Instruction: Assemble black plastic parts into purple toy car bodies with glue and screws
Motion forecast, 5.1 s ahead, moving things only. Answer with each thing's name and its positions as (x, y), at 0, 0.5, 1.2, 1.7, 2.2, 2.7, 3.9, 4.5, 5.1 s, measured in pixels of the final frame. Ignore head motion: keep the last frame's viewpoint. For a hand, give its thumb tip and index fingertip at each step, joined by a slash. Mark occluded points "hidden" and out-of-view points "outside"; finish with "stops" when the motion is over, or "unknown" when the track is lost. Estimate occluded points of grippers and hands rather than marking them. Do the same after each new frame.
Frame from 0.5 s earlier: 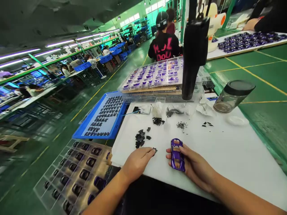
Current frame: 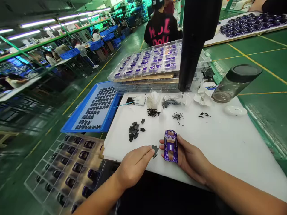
purple toy car body: (171, 146) (171, 145) (171, 142) (170, 142) (171, 146) (169, 156) (163, 162) stops
black plastic plate with tabs: (155, 150) (168, 145) (169, 145) (170, 145) (170, 146) (170, 155) (164, 162) stops
left hand: (147, 160)/(154, 151) (170, 156)/(172, 152) (170, 153)/(172, 157) (169, 157)/(172, 156) (171, 164)/(174, 154) (167, 170)/(165, 138) (161, 176)/(163, 149) (158, 178)/(163, 149) (156, 176)/(160, 149)
right hand: (176, 134)/(167, 136) (175, 136)/(166, 137) (175, 135)/(166, 136) (175, 135)/(167, 134) (175, 135)/(164, 137) (170, 142)/(165, 152) (167, 162)/(160, 164) (166, 165)/(161, 165) (164, 162)/(157, 165)

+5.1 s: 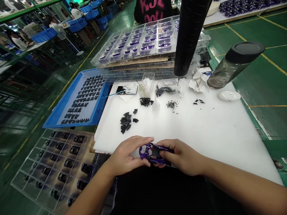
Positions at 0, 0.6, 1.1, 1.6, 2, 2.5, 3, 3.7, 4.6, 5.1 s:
purple toy car body: (155, 153) (159, 154) (161, 153) (165, 137) (168, 137) (166, 141) (167, 139) (165, 139) stops
black plastic plate with tabs: (156, 152) (160, 153) (161, 151) (165, 136) (168, 136) (167, 140) (167, 139) (166, 139) stops
small black plastic piece: hidden hidden hidden hidden (139, 123) (150, 124) (140, 132) (156, 128) (157, 126) (157, 126)
left hand: (150, 166)/(153, 139) (154, 168)/(158, 139) (156, 170)/(158, 137) (132, 123)/(135, 119) (138, 124)/(138, 124) (150, 127)/(157, 119) (142, 136)/(140, 133) (154, 129)/(156, 127) (158, 126)/(158, 127) (157, 126)/(158, 126)
right hand: (158, 152)/(150, 156) (156, 150)/(158, 158) (158, 153)/(159, 157) (163, 138)/(159, 134) (164, 135)/(160, 132) (163, 136)/(159, 135) (163, 135)/(159, 136) (161, 135)/(158, 130) stops

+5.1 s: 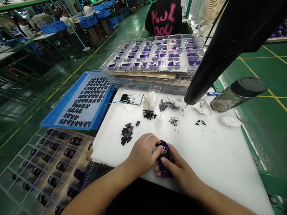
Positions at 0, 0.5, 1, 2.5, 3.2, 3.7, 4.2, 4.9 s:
purple toy car body: (165, 159) (163, 160) (159, 168) (159, 183) (162, 183) (162, 184) (162, 186) (162, 187)
black plastic plate with tabs: (165, 158) (163, 160) (159, 166) (160, 181) (163, 181) (163, 182) stops
small black plastic piece: (159, 145) (160, 146) (157, 151) (156, 160) (162, 164) (159, 163) (159, 165) (161, 165)
left hand: (159, 145)/(159, 145) (158, 146)/(158, 149) (155, 152)/(156, 154) (156, 161)/(159, 160) (157, 162)/(165, 161) (155, 165)/(161, 162) (155, 165)/(161, 165) (153, 160)/(157, 156)
right hand: (162, 155)/(159, 146) (159, 156)/(158, 146) (154, 164)/(154, 150) (156, 179)/(154, 162) (159, 177)/(157, 160) (160, 179)/(156, 165) (159, 181)/(156, 165) (158, 182)/(155, 164)

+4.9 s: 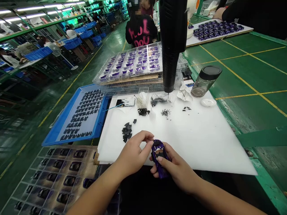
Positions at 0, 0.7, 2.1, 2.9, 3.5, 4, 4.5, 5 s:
purple toy car body: (161, 159) (163, 160) (165, 151) (165, 149) (165, 149) (164, 147) stops
black plastic plate with tabs: (161, 157) (163, 160) (165, 151) (166, 148) (166, 148) (164, 146) stops
small black plastic piece: (157, 145) (160, 146) (162, 138) (163, 136) (163, 136) stops
white glue bottle: (153, 115) (153, 115) (153, 115) (153, 115) (152, 116) (139, 119) (145, 130) (147, 130)
left hand: (151, 142)/(153, 138) (149, 145)/(155, 143) (155, 169)/(158, 149) (129, 145)/(131, 140) (154, 118)/(153, 111) (141, 118)/(137, 115) (150, 132)/(149, 124) (153, 131)/(151, 126)
right hand: (157, 155)/(154, 146) (158, 143)/(154, 145) (162, 136)/(158, 136) (161, 133)/(158, 134) stops

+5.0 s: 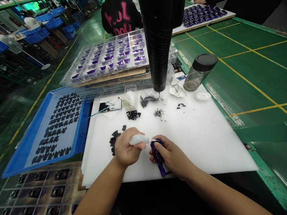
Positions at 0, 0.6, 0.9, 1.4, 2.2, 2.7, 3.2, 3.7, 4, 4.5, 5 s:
white glue bottle: (139, 140) (140, 140) (138, 139) (131, 140) (132, 140) (97, 123) (112, 98) (111, 100) (121, 124) (136, 127) (124, 125)
thin dark applicator stick: hidden hidden hidden hidden hidden hidden hidden (125, 101) (148, 130) (154, 133) (146, 132)
left hand: (145, 145)/(143, 136) (146, 146)/(144, 136) (144, 145)/(142, 136) (137, 143)/(136, 138) (137, 143)/(136, 138) (100, 125)/(91, 113) (120, 97)/(119, 97) (117, 96)/(117, 97) (133, 117)/(133, 116) (148, 122)/(146, 122) (137, 120)/(136, 120)

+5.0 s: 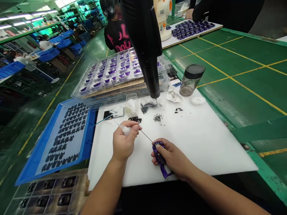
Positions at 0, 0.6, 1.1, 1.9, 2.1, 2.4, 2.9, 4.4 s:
purple toy car body: (162, 159) (162, 159) (162, 160) (164, 161) (164, 162) (164, 162) (163, 161) (171, 158)
black plastic plate with tabs: (162, 159) (162, 158) (162, 159) (164, 160) (164, 160) (164, 160) (162, 160) (172, 156)
white glue bottle: (126, 130) (134, 132) (132, 131) (114, 103) (126, 118) (138, 122) (139, 123) (140, 127)
thin dark applicator stick: (146, 136) (149, 138) (148, 138) (126, 108) hidden hidden hidden hidden
thin blue brush: (102, 121) (102, 121) (102, 121) (102, 121) (102, 121) (102, 121) (102, 121) (98, 113)
left hand: (137, 124)/(137, 125) (145, 128)/(144, 127) (144, 127)/(143, 126) (120, 102)/(118, 100) (129, 117)/(130, 117) (143, 121)/(144, 119) (142, 125)/(140, 118) (92, 115)/(94, 114)
right hand: (156, 143)/(153, 146) (155, 143)/(153, 145) (155, 143)/(153, 145) (157, 143)/(155, 145) (156, 144)/(154, 146) (157, 144)/(153, 145) (156, 144)/(153, 145) (164, 140)/(159, 141)

